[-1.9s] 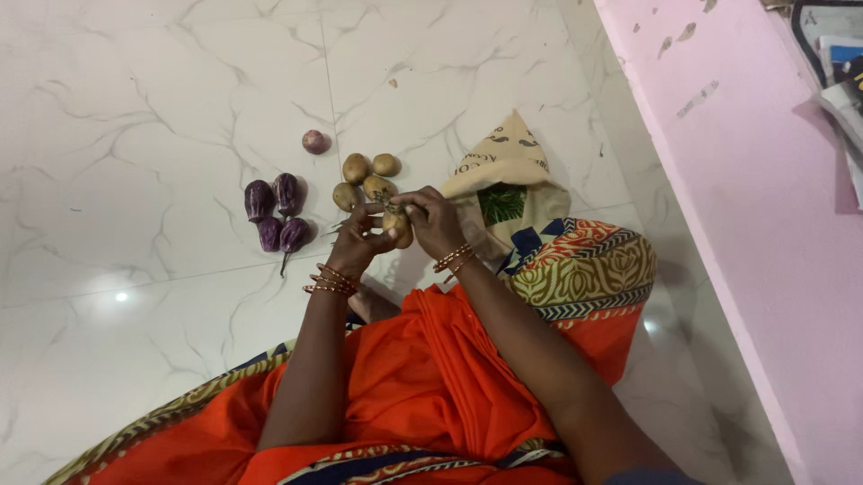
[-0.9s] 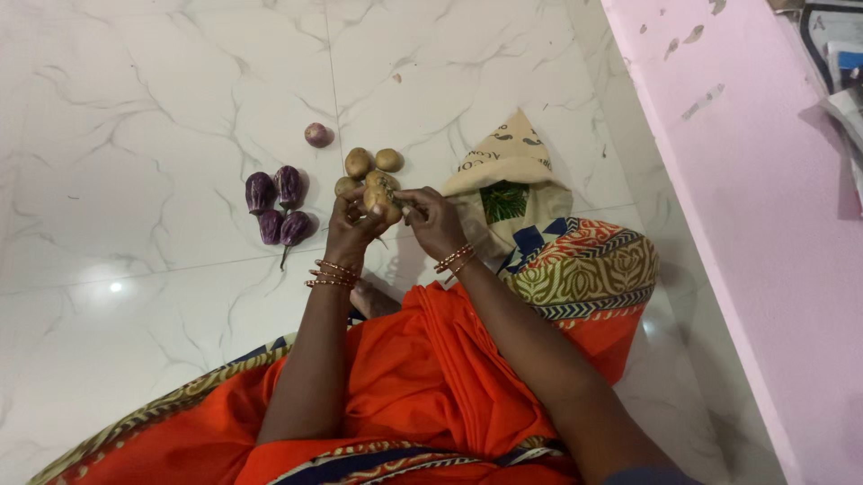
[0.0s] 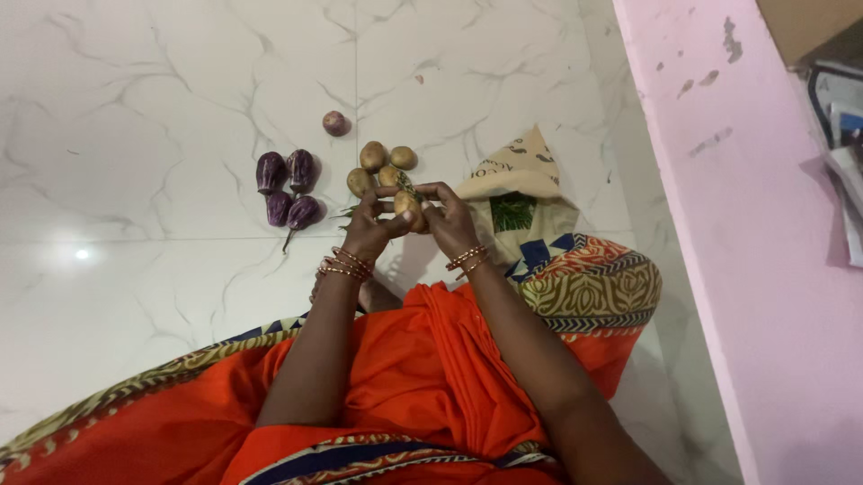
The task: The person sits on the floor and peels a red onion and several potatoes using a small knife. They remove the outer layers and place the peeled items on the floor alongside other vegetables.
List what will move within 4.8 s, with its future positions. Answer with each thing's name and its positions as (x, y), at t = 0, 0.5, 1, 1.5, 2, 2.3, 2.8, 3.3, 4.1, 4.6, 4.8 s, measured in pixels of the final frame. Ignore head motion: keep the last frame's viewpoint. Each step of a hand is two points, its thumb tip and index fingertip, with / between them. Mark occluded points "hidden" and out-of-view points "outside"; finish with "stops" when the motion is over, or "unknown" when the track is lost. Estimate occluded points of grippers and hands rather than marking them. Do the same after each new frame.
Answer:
brown potato: (410, 210) (401, 203) (396, 202) (413, 225) (420, 233) (423, 232) (409, 217) (421, 227) (417, 224) (419, 213) (416, 217)
small metal peeling knife: (414, 193) (417, 207) (414, 208) (416, 204) (420, 208) (417, 204) (430, 223) (436, 222) (422, 216) stops
left hand: (410, 214)/(398, 191) (407, 209)/(387, 188) (407, 209)/(384, 189) (419, 233)/(406, 207) (425, 242)/(416, 215) (426, 237)/(417, 212) (413, 221)/(394, 203) (429, 238)/(417, 215) (425, 226)/(411, 209) (424, 211)/(406, 204) (427, 217)/(409, 206)
right hand: (423, 204)/(417, 192) (422, 210)/(417, 198) (421, 217)/(415, 206) (433, 217)/(422, 207) (426, 205)/(424, 203) (430, 203)/(424, 194) (430, 225)/(427, 213) (434, 233)/(429, 213) (430, 222)/(421, 210) (441, 220)/(433, 206) (436, 221)/(427, 206)

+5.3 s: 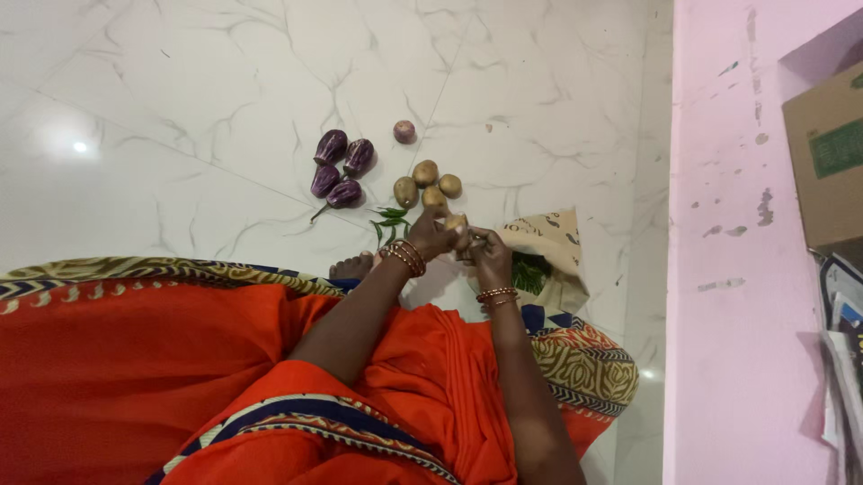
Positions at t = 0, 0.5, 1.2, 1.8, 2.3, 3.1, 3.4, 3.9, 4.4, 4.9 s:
small metal peeling knife: (471, 242) (466, 240) (458, 239) (467, 236) (472, 234) (465, 226) (475, 225) (467, 228) (473, 227) (474, 226)
left hand: (460, 231)/(447, 215) (461, 250)/(452, 230) (458, 223)/(440, 212) (464, 248)/(456, 229) (456, 236)/(458, 219) (442, 216)/(443, 200) (445, 224)/(456, 206) (464, 237)/(451, 214) (463, 216)/(461, 244) (448, 205)/(464, 242)

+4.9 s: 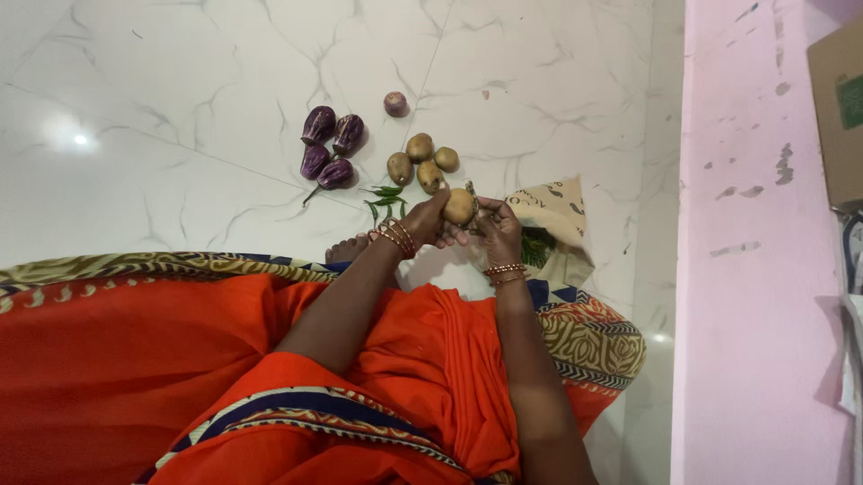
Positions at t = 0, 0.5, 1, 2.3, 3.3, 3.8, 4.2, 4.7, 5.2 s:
left hand: (444, 184)/(464, 222) (460, 190)/(465, 218) (456, 185)/(466, 208) (456, 199)/(451, 173) (459, 222)/(463, 189) (456, 205)/(446, 181) (457, 219)/(449, 189) (460, 229)/(465, 203) (456, 205)/(447, 181)

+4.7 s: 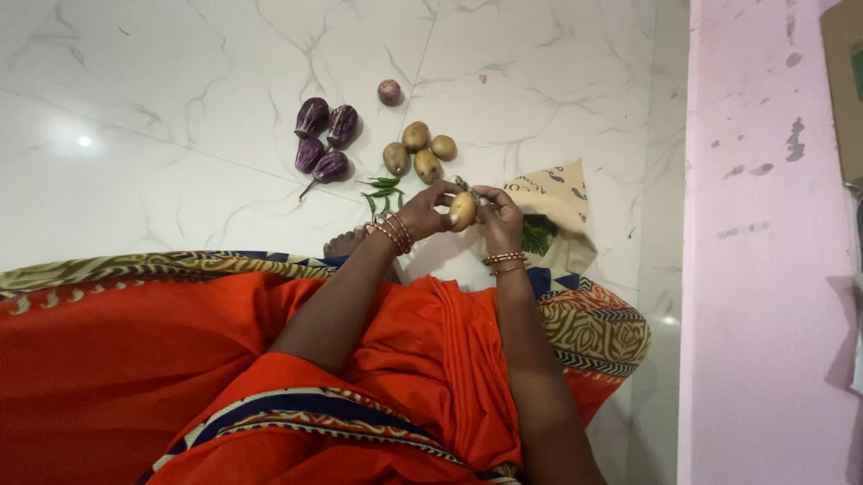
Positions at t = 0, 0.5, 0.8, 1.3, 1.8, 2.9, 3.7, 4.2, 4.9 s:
brown potato: (462, 210) (454, 190) (449, 189) (457, 207) (453, 193) (456, 198) stops
left hand: (457, 220)/(461, 193) (452, 196)/(443, 172) (450, 203)/(444, 177) (450, 216)/(456, 187) (449, 199)/(443, 177) (443, 196)/(443, 183) (448, 208)/(444, 184) (448, 211)/(443, 185) (456, 216)/(455, 187)
right hand: (480, 200)/(477, 191) (468, 206)/(472, 190) (461, 204)/(459, 193) (472, 204)/(472, 192) (467, 207)/(471, 194) (476, 203)/(478, 185) (467, 207)/(459, 193) (468, 210)/(461, 198) (475, 204)/(468, 193)

